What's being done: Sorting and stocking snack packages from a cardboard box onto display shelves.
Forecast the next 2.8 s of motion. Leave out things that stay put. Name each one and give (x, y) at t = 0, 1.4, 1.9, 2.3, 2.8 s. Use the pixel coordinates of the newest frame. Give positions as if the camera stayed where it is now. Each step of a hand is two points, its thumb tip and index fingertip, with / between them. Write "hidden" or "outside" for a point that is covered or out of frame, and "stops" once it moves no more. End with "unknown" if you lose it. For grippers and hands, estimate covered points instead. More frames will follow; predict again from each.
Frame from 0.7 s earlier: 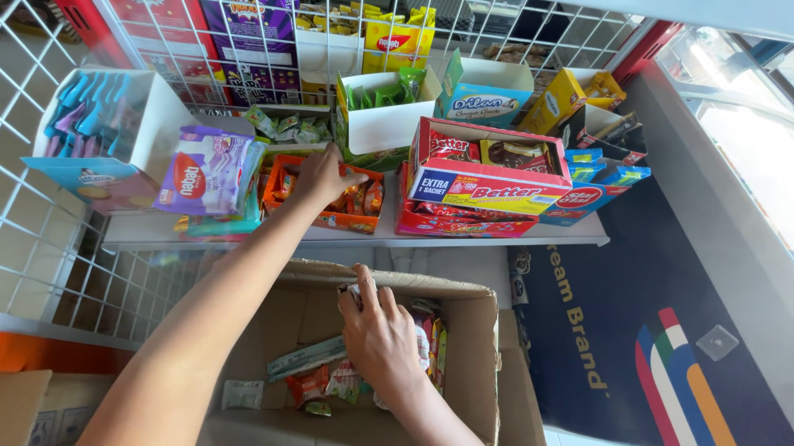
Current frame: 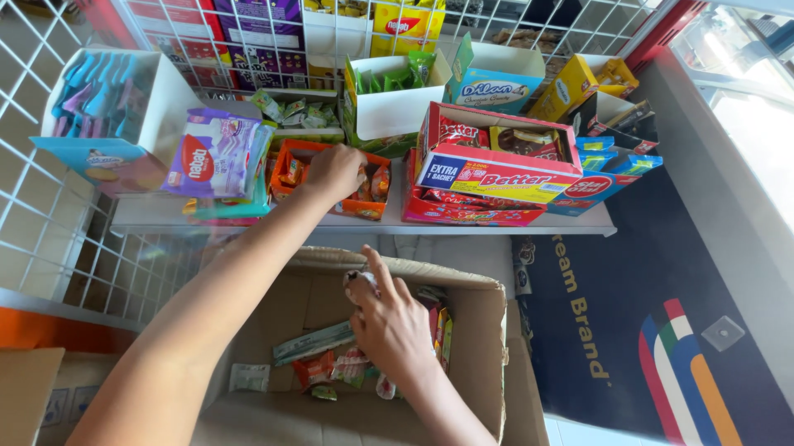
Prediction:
red and white patterned cloth: (370, 316) (378, 399) (477, 362) (414, 299) (415, 289)
orange snack packet: (315, 369) (314, 372) (422, 320) (398, 252) (403, 239)
left hand: (363, 175)/(360, 165) (387, 330)/(403, 308) (411, 335)/(441, 295) (390, 260)/(391, 254) (391, 253)/(388, 241)
right hand: (362, 311)/(356, 287) (334, 386)/(334, 343) (475, 313)/(459, 278) (414, 279)/(411, 248) (427, 257)/(433, 226)

